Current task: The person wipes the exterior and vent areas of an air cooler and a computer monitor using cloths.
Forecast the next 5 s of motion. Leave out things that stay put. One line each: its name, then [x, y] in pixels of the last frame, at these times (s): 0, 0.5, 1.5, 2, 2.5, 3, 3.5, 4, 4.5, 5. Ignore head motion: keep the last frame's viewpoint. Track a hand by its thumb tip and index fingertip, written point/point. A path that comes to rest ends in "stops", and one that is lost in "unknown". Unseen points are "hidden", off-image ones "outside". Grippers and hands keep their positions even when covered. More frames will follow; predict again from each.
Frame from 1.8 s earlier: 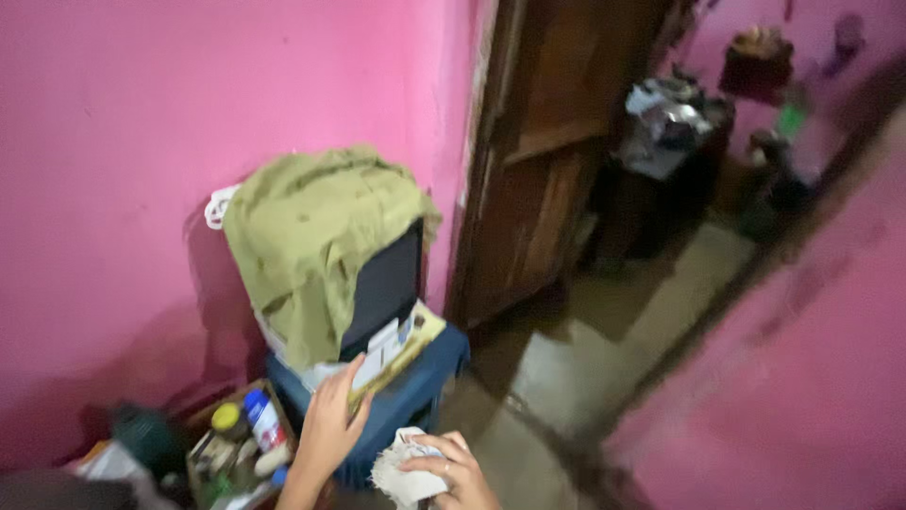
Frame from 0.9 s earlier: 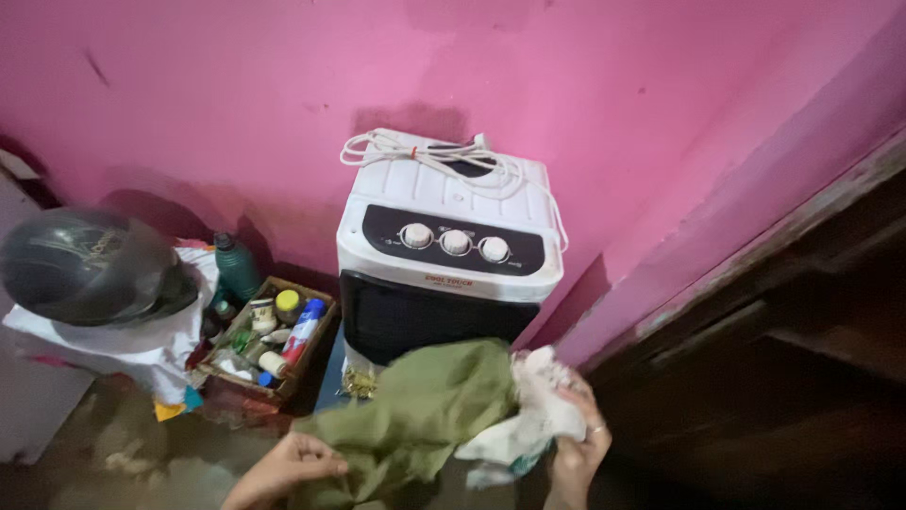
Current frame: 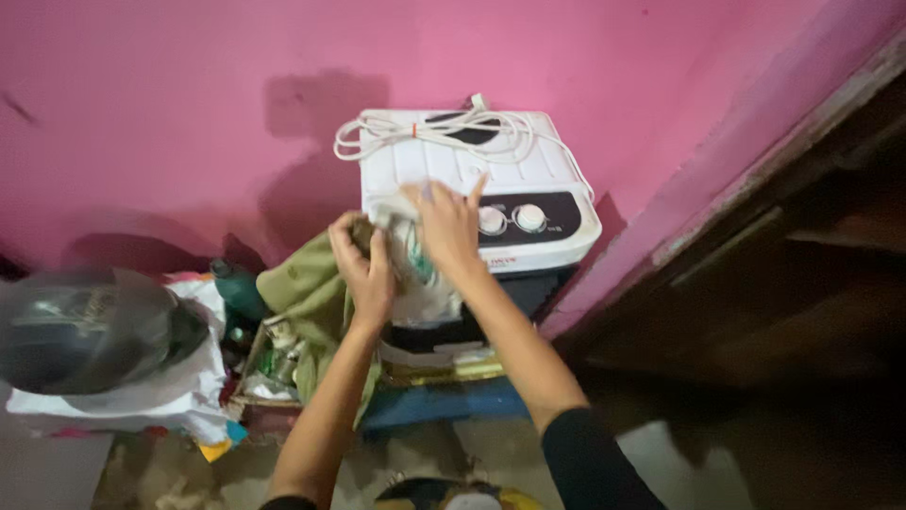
olive green cloth: [311, 290] [361, 279] [376, 288] [367, 285] [357, 281] [368, 279] [362, 285] [371, 281] [363, 280] [376, 291]
white printed rag: [413, 255] [466, 250] [566, 245] [577, 229] [518, 228] [545, 300] [454, 304] [515, 335] [440, 323] [519, 318]
left hand: [374, 234]/[363, 219] [377, 239]/[355, 227] [416, 234]/[416, 230] [406, 230]/[404, 218] [404, 240]/[399, 233] [418, 268]/[392, 234] [414, 268]/[391, 239] [400, 258]/[395, 235] [395, 260]/[392, 239] [394, 262]/[391, 244]
right hand: [419, 218]/[401, 188] [512, 272]/[489, 260] [532, 199]/[520, 174] [541, 200]/[526, 177] [491, 194]/[472, 169] [535, 298]/[553, 291] [443, 315]/[450, 299] [551, 316]/[565, 295] [425, 339]/[432, 317] [506, 326]/[524, 307]

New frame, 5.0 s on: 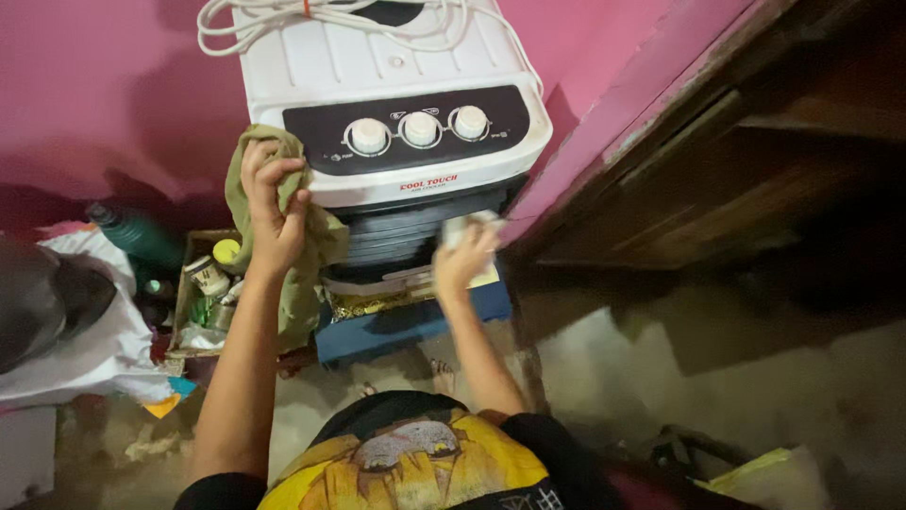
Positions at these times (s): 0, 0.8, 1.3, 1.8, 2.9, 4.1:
olive green cloth: [290, 227] [273, 215] [271, 217] [279, 216] [280, 215] [287, 224]
white printed rag: [467, 234] [463, 234] [367, 261] [414, 248] [427, 262] [410, 277]
right hand: [453, 243]/[471, 222] [439, 247]/[463, 221] [360, 265]/[359, 267] [398, 266]/[409, 239] [401, 275]/[432, 253] [412, 283]/[423, 251]

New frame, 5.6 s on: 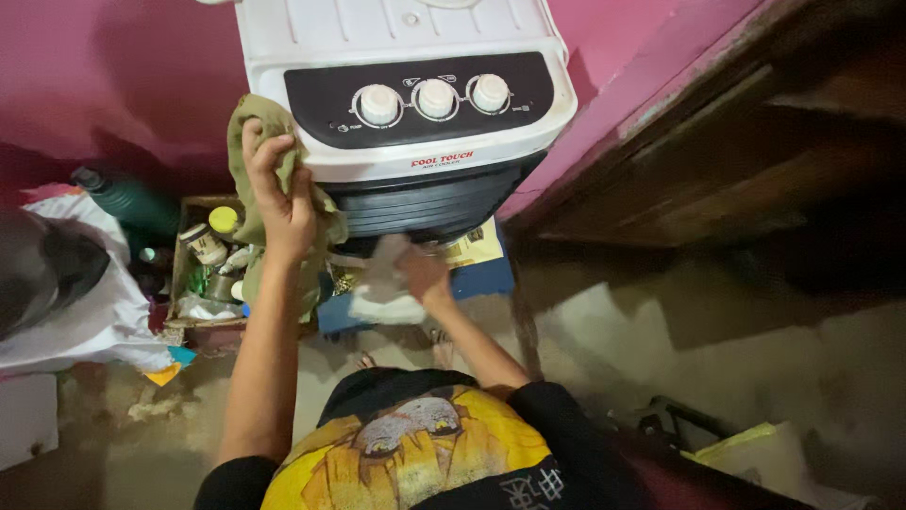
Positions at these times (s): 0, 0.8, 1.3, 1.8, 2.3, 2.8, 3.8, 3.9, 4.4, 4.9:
olive green cloth: [280, 191] [274, 180] [280, 193] [277, 187] [278, 197] [276, 193] [392, 323] [393, 310] [433, 329] [412, 322]
white printed rag: [385, 283] [316, 309] [432, 272] [374, 299] [395, 285] [476, 292] [526, 273] [527, 269] [513, 276] [482, 257]
left hand: [303, 169]/[285, 142] [297, 170]/[282, 142] [304, 171]/[287, 145] [296, 171]/[280, 143] [301, 176]/[282, 147] [295, 166]/[274, 142] [504, 274]/[511, 270] [491, 263]/[497, 269] [472, 216]/[499, 224] [434, 197]/[461, 203]
right hand: [406, 274]/[402, 264] [328, 310]/[330, 287] [435, 273]/[442, 261] [375, 270]/[403, 245] [413, 279]/[399, 267] [488, 272]/[478, 256] [583, 248]/[558, 239] [597, 244]/[578, 239] [597, 254]/[584, 254] [577, 277]/[560, 264]

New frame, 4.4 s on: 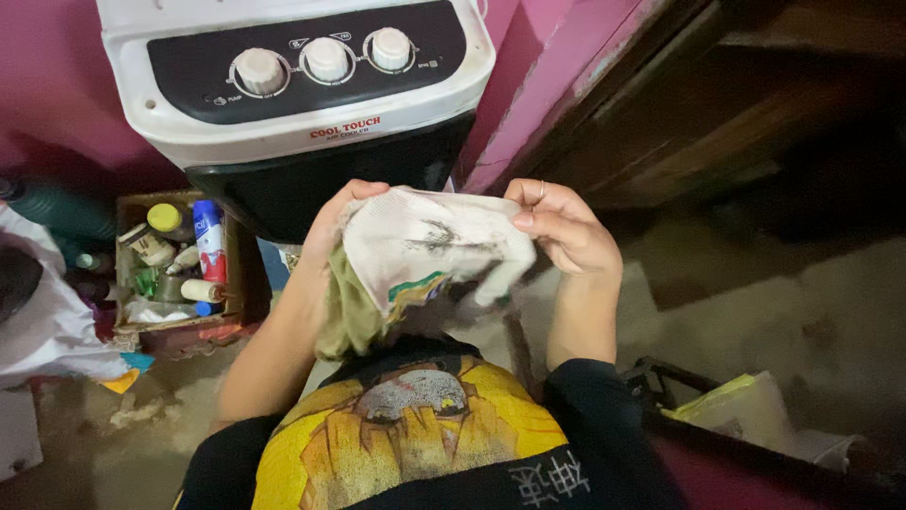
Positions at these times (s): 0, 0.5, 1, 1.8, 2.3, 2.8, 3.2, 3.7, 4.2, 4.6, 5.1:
olive green cloth: [347, 312] [326, 307] [331, 300] [318, 330] [210, 240] [281, 218] [300, 264] [301, 308] [314, 303] [288, 318] [306, 308]
white printed rag: [432, 248] [405, 231] [388, 250] [433, 197] [370, 198] [438, 287] [444, 207] [264, 234] [465, 172] [375, 205] [348, 228]
left hand: [380, 187]/[412, 193] [337, 169]/[369, 173] [324, 192]/[354, 190] [337, 373]/[338, 343] [267, 265]/[251, 244] [296, 205]/[311, 179] [322, 262]/[303, 264] [308, 324]/[303, 313] [335, 317]/[328, 303] [289, 352]/[285, 343] [320, 325]/[317, 317]
right hand: [519, 218]/[509, 219] [514, 245]/[497, 233] [465, 292]/[447, 282] [445, 181]/[457, 174] [335, 217]/[345, 202] [459, 258]/[461, 246] [454, 184]/[463, 172] [271, 227]/[258, 205] [460, 170]/[471, 160] [324, 206]/[347, 190] [370, 226]/[375, 204]

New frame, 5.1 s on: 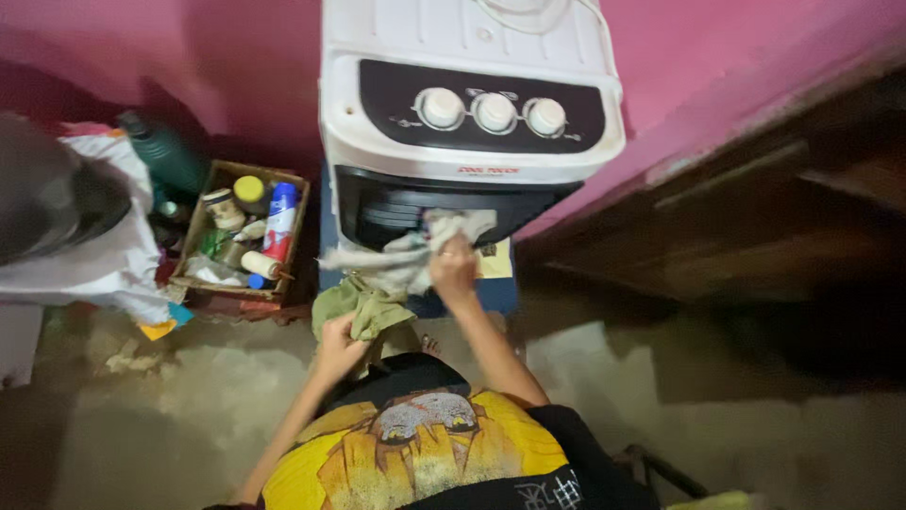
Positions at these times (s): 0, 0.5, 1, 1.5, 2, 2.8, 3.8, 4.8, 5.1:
olive green cloth: [364, 312] [363, 305] [362, 302] [354, 312] [339, 323] [348, 383] [736, 344] [421, 310] [539, 247]
white printed rag: [418, 248] [423, 252] [465, 254] [504, 247] [537, 230] [321, 327] [345, 474] [330, 403] [324, 430]
left hand: [372, 331]/[371, 322] [370, 333]/[373, 321] [372, 325]/[376, 314] [353, 340]/[358, 330] [340, 331]/[348, 328] [336, 336]/[335, 313] [324, 476]/[340, 463] [285, 440]/[308, 433] [307, 428]/[325, 423]
right hand: [437, 251]/[449, 232] [418, 250]/[423, 238] [484, 249]/[488, 232] [495, 242]/[505, 230] [490, 216]/[506, 210] [339, 357]/[330, 328] [517, 299]/[521, 280] [494, 330]/[485, 297] [479, 313]/[468, 295]

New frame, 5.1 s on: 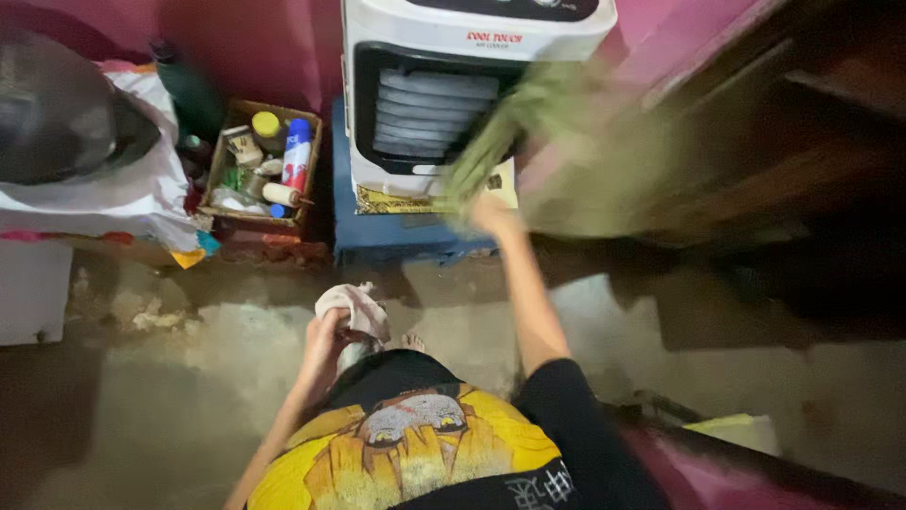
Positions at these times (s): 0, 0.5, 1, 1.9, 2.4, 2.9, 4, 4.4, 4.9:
olive green cloth: [545, 142] [638, 60] [621, 32] [444, 303] [449, 133] [441, 267] [502, 258] [524, 154] [300, 188]
white printed rag: [354, 315] [359, 312] [359, 304] [370, 310] [382, 301] [323, 269] [390, 347] [360, 370] [343, 379]
left hand: [339, 311]/[354, 309] [347, 309]/[362, 305] [346, 305]/[362, 303] [356, 312]/[367, 311] [365, 304]/[372, 302] [372, 312]/[366, 301] [413, 296]/[424, 275] [350, 319]/[365, 309] [333, 328]/[352, 322]
right hand: [491, 211]/[480, 196] [522, 164]/[524, 154] [636, 180]/[670, 166] [448, 268]/[445, 262] [468, 223]/[464, 208] [485, 278]/[474, 258] [562, 273]/[553, 260] [507, 210]/[506, 196] [421, 189]/[408, 155]

